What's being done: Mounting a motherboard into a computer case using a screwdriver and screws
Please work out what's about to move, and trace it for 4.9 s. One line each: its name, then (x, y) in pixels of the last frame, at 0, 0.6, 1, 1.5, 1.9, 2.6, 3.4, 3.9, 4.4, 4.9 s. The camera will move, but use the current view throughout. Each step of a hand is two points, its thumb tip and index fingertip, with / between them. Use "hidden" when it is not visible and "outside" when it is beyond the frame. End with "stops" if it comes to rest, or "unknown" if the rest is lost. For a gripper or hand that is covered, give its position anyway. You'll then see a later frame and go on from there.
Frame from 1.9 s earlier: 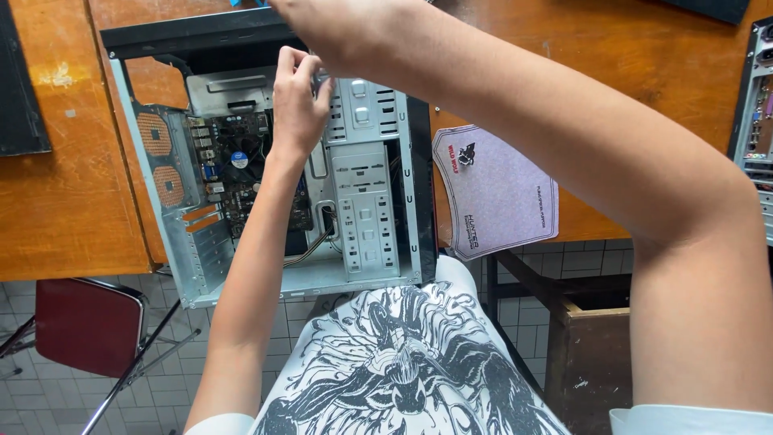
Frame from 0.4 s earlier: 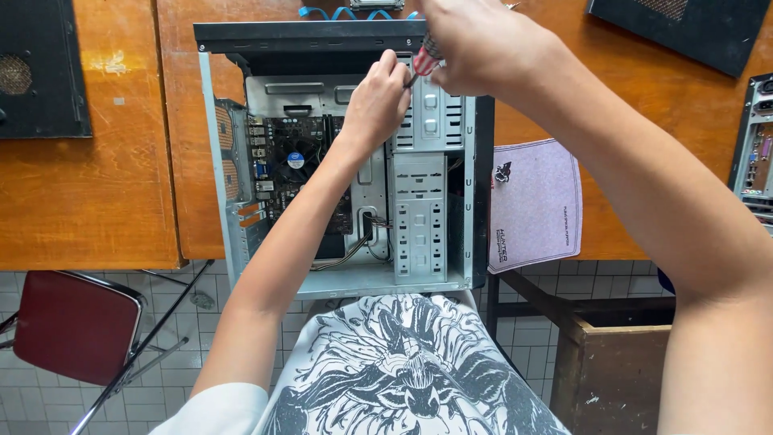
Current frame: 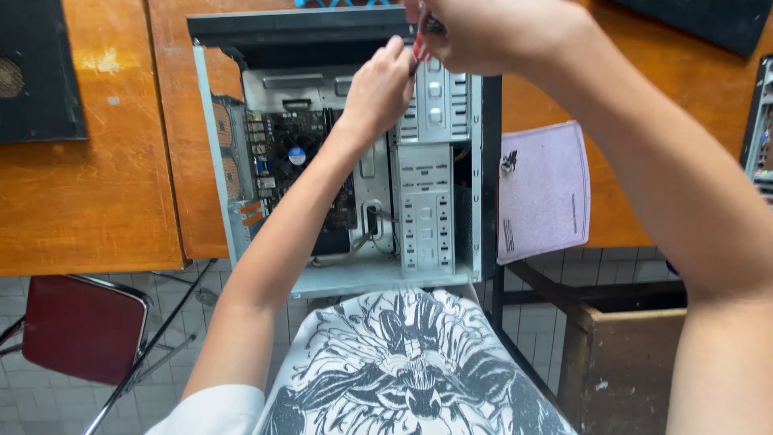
screwdriver with stars-and-stripes handle: (422, 43) (425, 37) (434, 28) (438, 36) (428, 50) (429, 42) (439, 25) (440, 37) (469, 13) (480, 22)
small metal screw: hidden hidden hidden hidden hidden hidden hidden hidden (388, 74) (344, 72)
left hand: (405, 71)/(407, 64) (408, 68)/(406, 62) (410, 70)/(410, 54) (401, 72)/(408, 66) (409, 71)/(404, 60) (399, 76)/(417, 57) (404, 63)/(410, 63) (407, 69)/(409, 57) (384, 74)/(390, 78) (347, 82)/(341, 75)
right hand: (431, 31)/(430, 35) (423, 23)/(421, 1) (440, 34)/(429, 3) (437, 39)/(437, 9) (427, 55)/outside (444, 36)/outside (429, 34)/outside (440, 35)/(432, 5) outside (530, 9)/outside

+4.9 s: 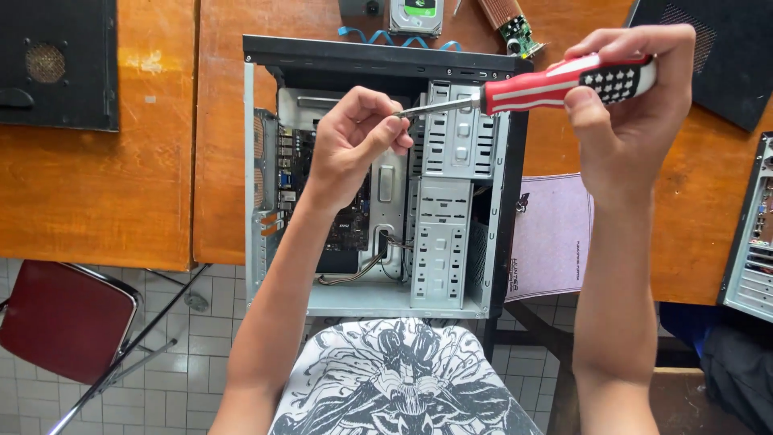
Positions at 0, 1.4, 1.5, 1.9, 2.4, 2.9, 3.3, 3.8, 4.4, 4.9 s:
screwdriver with stars-and-stripes handle: (531, 91) (475, 120) (442, 125) (335, 176) (294, 205) (282, 211) (273, 215) (260, 219) (263, 237) hidden
small metal screw: (397, 115) (344, 130) (332, 138) (271, 190) hidden hidden hidden hidden hidden hidden
left hand: (400, 123)/(394, 117) (342, 145)/(335, 128) (329, 155)/(323, 139) (296, 197)/(291, 161) (215, 147)/(219, 138) (239, 188)/(252, 182) (261, 220)/(277, 218) (280, 225)/(284, 225) (278, 232)/(284, 227) (274, 227)/(278, 228)
right hand: (579, 86)/(615, 58) (515, 131)/(561, 89) (480, 137)/(519, 99) (349, 182)/(368, 155) (297, 215)/(293, 194) (282, 220)/(273, 202) (275, 224)/(257, 208) (257, 234)/(253, 209) (259, 250)/(254, 222) (251, 236)/(248, 215)

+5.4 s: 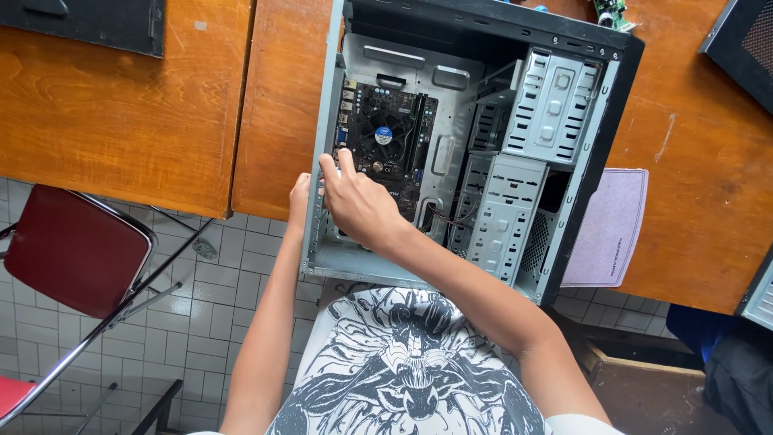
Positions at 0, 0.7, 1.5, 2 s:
left hand: (323, 186)/(325, 188) (323, 191)/(324, 186) (309, 201)/(312, 194) (319, 182)/(322, 173)

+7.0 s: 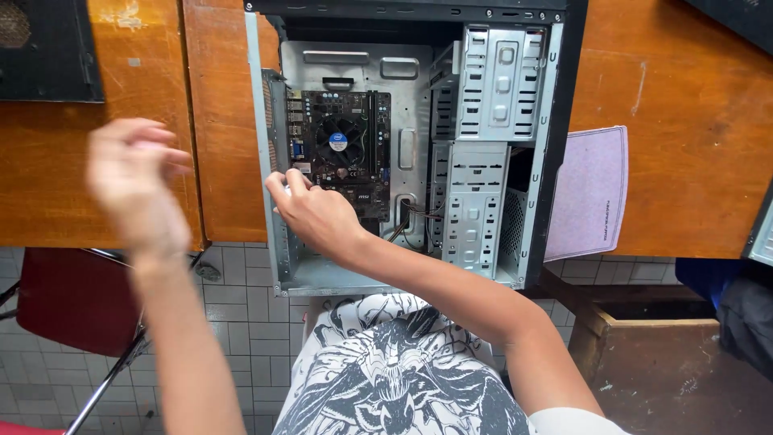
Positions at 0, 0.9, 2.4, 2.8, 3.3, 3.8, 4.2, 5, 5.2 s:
screwdriver with stars-and-stripes handle: hidden hidden hidden hidden (289, 199) (294, 203) (299, 201) (600, 201) (657, 179)
left hand: (156, 151)/(142, 135) (261, 199)/(266, 192) (270, 224)/(276, 223) (285, 197)/(291, 197) (275, 195)/(283, 190) (261, 181)/(270, 169) (258, 182)/(268, 171) (282, 166)/(269, 143) (273, 169)/(270, 147)
right hand: (297, 198)/(281, 180) (293, 204)/(290, 182) (294, 202)/(287, 186) (300, 194)/(291, 187) (295, 199)/(286, 192) (296, 220)/(268, 207) (290, 215)/(265, 209) (551, 242)/(556, 198) (603, 210)/(606, 176)

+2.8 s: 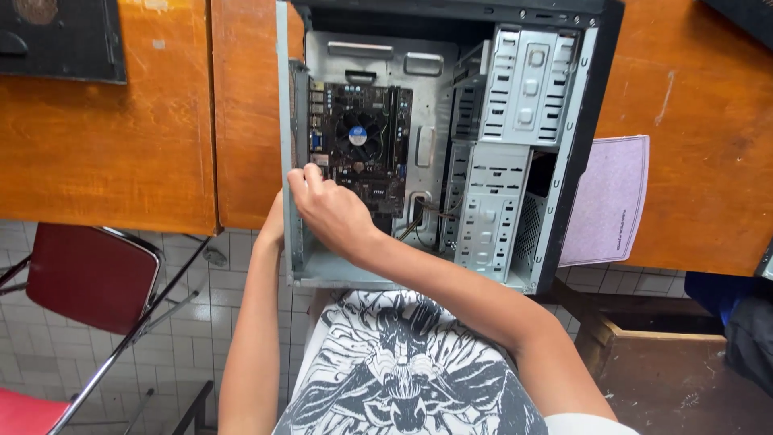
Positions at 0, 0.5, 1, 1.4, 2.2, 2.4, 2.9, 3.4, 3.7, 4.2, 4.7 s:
screwdriver with stars-and-stripes handle: hidden (307, 197) (310, 201) (316, 199) (623, 217) (679, 196) (624, 177) (637, 178) (637, 178) (637, 178) hidden
left hand: (297, 193)/(303, 193) (288, 191)/(296, 186) (276, 177)/(285, 165) (272, 177)/(283, 167) (297, 163)/(285, 140) (288, 165)/(287, 143) (296, 162)/(281, 140) (302, 164)/(294, 149) stops
right hand: (314, 192)/(307, 185) (310, 197)/(302, 189) (309, 218)/(282, 203) (304, 212)/(280, 205) (567, 253)/(574, 209) (620, 223)/(624, 189) (593, 187)/(602, 178) (561, 125)/(568, 113) (562, 106)/(561, 100) (548, 105)/(549, 101) (565, 55)/(563, 53)

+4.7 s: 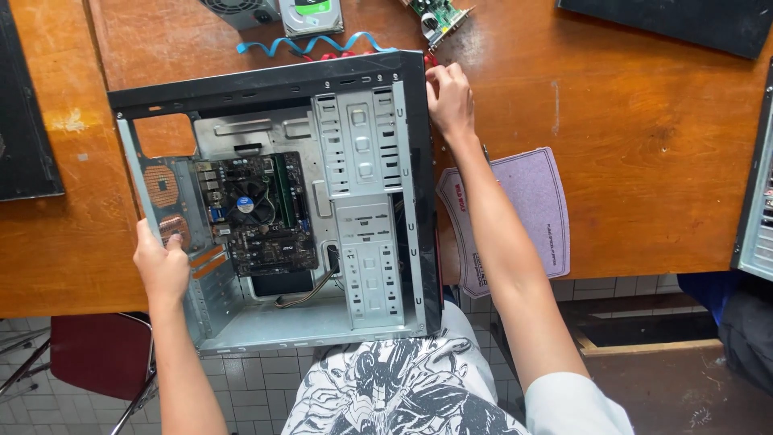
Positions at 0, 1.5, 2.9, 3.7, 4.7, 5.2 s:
screwdriver with stars-and-stripes handle: hidden hidden (495, 190) (338, 279) (340, 266) (350, 140)
small metal screw: hidden (378, 222) hidden (251, 255) (268, 246) (228, 176)
left hand: (175, 235)/(165, 222) (167, 232)/(150, 221) (293, 274)/(302, 264) (264, 251)/(259, 238) (281, 238)/(281, 227) (278, 239)/(277, 207)
right hand: (426, 81)/(427, 79) (418, 209)/(413, 198) (486, 216)/(502, 199) (346, 298)/(343, 273) (351, 288)/(367, 264) (346, 156)/(353, 131)

